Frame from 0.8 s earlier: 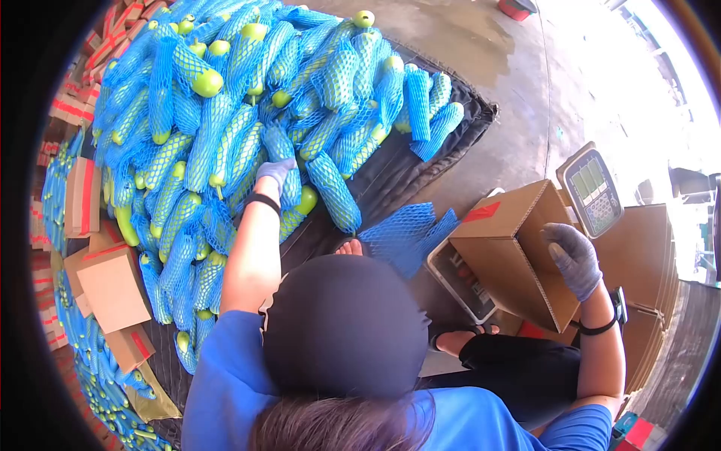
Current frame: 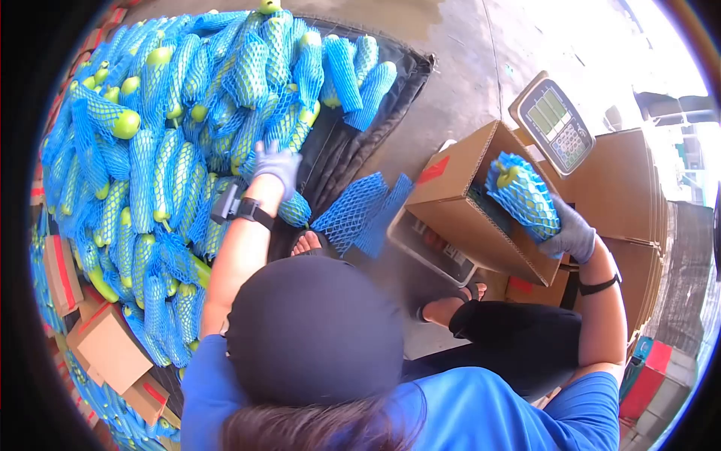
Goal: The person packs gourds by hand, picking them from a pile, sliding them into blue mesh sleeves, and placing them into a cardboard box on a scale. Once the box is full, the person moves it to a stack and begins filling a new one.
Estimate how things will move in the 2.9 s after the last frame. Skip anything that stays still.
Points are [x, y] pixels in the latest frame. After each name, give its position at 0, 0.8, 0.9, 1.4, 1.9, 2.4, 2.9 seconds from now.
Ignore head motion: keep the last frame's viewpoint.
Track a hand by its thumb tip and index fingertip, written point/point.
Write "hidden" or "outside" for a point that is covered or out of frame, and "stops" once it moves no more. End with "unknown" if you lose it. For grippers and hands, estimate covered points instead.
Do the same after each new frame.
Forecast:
gourd in blue mesh sleeve: [282, 194] [462, 190] [477, 170] [514, 219] [492, 194] stops
gourd in blue mesh sleeve: [142, 180] [142, 180] [142, 180] [142, 180] [156, 169] [565, 146] [478, 208]
left hand: [283, 186]/[294, 159] [422, 150]/[458, 132] [470, 166]/[509, 159] [188, 161]/[157, 151] [166, 179]/[157, 169] [531, 207]/[555, 153] [375, 127]/[380, 125]
right hand: [542, 249]/[532, 209] [492, 255]/[473, 164] [511, 269]/[462, 188] [537, 251]/[538, 218] [513, 214]/[516, 194] [523, 222]/[519, 145] [504, 250]/[504, 213]

